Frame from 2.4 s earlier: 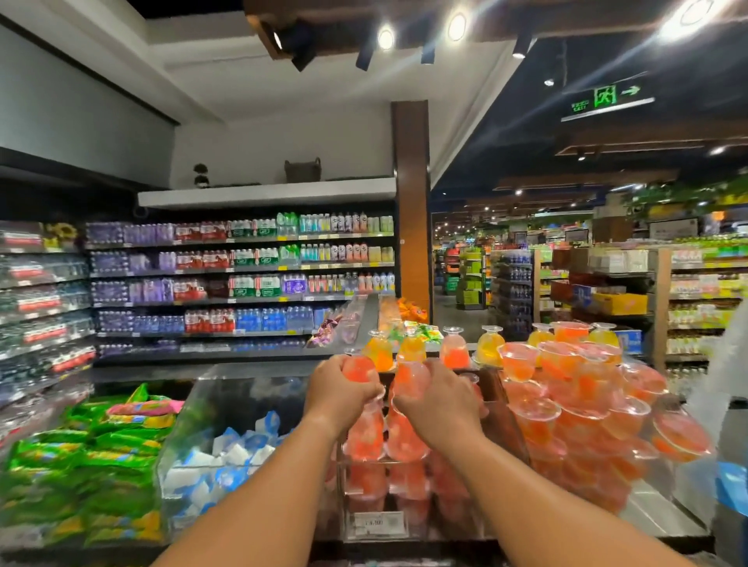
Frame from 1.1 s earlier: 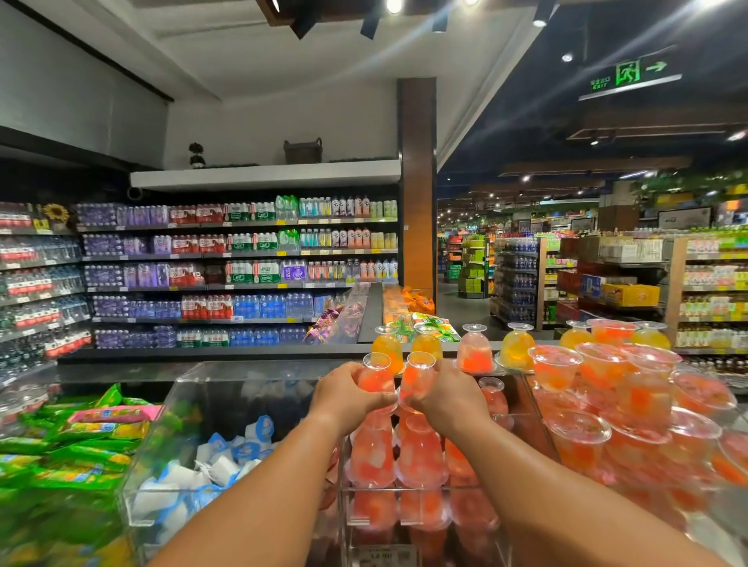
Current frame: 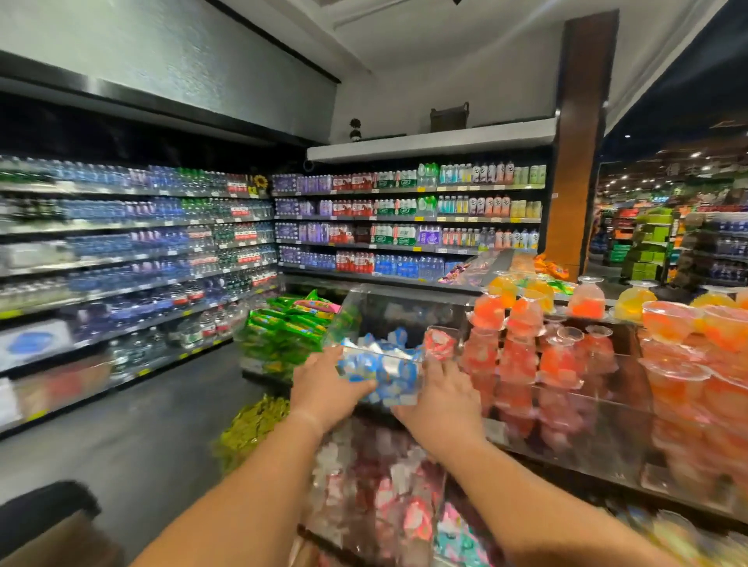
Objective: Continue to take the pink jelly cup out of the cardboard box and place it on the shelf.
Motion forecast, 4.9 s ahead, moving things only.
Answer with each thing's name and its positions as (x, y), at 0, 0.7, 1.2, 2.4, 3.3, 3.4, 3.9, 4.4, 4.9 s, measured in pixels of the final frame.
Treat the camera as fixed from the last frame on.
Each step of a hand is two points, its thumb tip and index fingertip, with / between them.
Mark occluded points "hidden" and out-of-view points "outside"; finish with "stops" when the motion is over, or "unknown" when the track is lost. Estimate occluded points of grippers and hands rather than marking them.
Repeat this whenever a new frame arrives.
pink jelly cup: hidden hidden outside outside outside outside (58, 390) (281, 377) (444, 361)
pink jelly cup: hidden hidden outside outside (16, 557) (8, 530) (85, 376) (311, 391) (520, 392)
left hand: (382, 378)/(346, 348) outside outside outside outside outside (68, 404)/(76, 405) (287, 415)/(293, 401) (465, 386)/(439, 347)
right hand: (399, 395)/(431, 358) outside outside/(27, 524) outside (8, 552)/(37, 546) (4, 526)/(15, 534) (78, 382)/(104, 389) (309, 403)/(338, 402) (500, 399)/(533, 387)

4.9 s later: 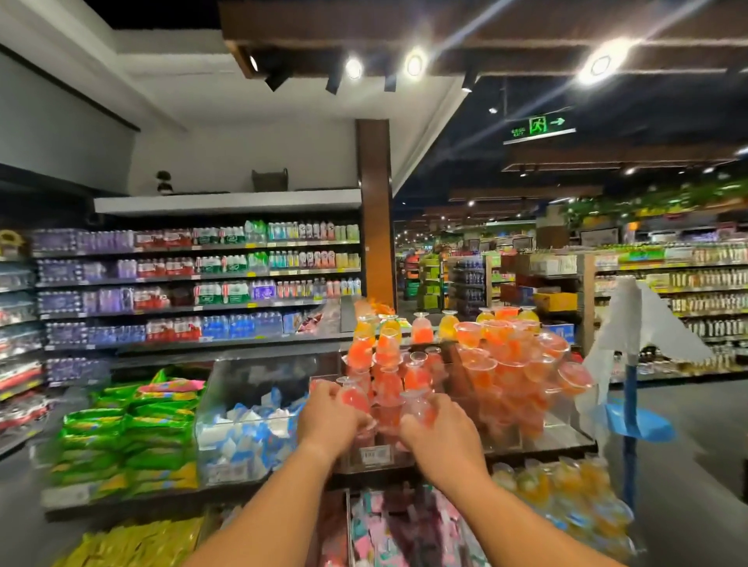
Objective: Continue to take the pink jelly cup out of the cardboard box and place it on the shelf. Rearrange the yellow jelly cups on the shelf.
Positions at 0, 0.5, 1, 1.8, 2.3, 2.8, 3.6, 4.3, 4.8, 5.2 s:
pink jelly cup: (353, 401) (357, 352) (361, 350) (361, 353) stops
pink jelly cup: (417, 406) (396, 347) (390, 346) (391, 350) (391, 352) (393, 359) stops
pink jelly cup: (422, 330) (422, 330) (422, 330) (422, 330) (422, 330) (422, 330) (417, 339) (426, 337) (415, 338) (413, 343)
left hand: (374, 416)/(345, 390) (368, 366)/(353, 344) (373, 365)/(357, 346) (375, 366)/(357, 348) (375, 366)/(351, 348) (355, 313)/(339, 317) (402, 323)/(390, 307) (409, 323)/(400, 303) (411, 315)/(403, 296) (407, 318)/(398, 303)
right hand: (408, 415)/(422, 400) (387, 348)/(401, 339) (383, 354)/(396, 342) (376, 359)/(399, 342) (377, 361)/(404, 343) (411, 322)/(421, 329) (414, 324)/(421, 312) (424, 324)/(430, 319) (411, 336)/(417, 319) (405, 343)/(415, 324)

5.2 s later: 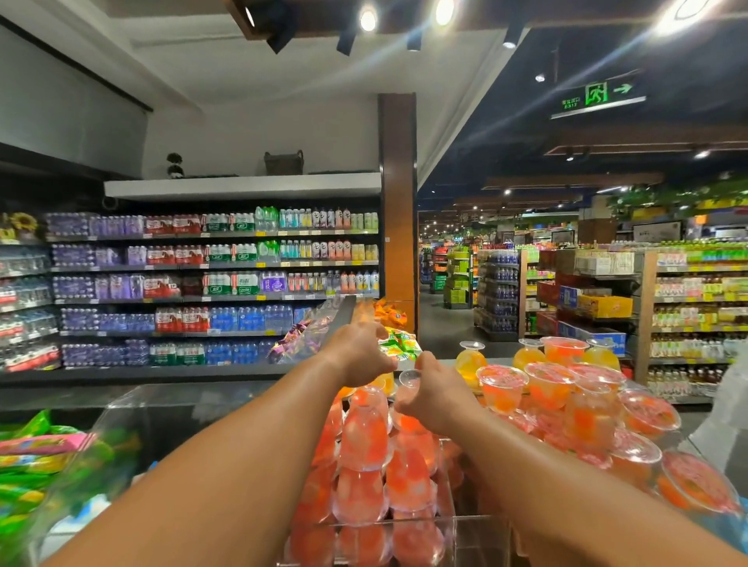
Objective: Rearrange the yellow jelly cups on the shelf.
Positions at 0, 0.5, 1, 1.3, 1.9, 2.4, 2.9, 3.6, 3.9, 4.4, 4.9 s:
yellow jelly cup: hidden hidden hidden hidden (336, 375) (336, 373) (324, 335) (452, 445) (414, 428) (417, 437) (412, 433)
yellow jelly cup: (379, 382) (386, 384) (389, 388) (389, 387) (378, 374) (405, 329) (479, 383) (462, 386) (452, 388) (437, 373) (428, 380)
left hand: (398, 360)/(387, 331) (410, 365)/(399, 334) (411, 369)/(401, 337) (406, 369)/(389, 337) (346, 343)/(332, 320) (349, 353)/(328, 326) (345, 340)/(322, 317) (462, 462)/(452, 406) (438, 436)/(421, 384) (434, 442)/(417, 394) (429, 438)/(410, 378)
right hand: (393, 401)/(414, 367) (396, 404)/(421, 354) (399, 410)/(425, 355) (409, 416)/(427, 352) (368, 351)/(372, 332) (388, 317)/(390, 297) (458, 369)/(474, 337) (443, 360)/(440, 355) (436, 367)/(445, 364) (423, 351)/(431, 346) (418, 356)/(423, 360)

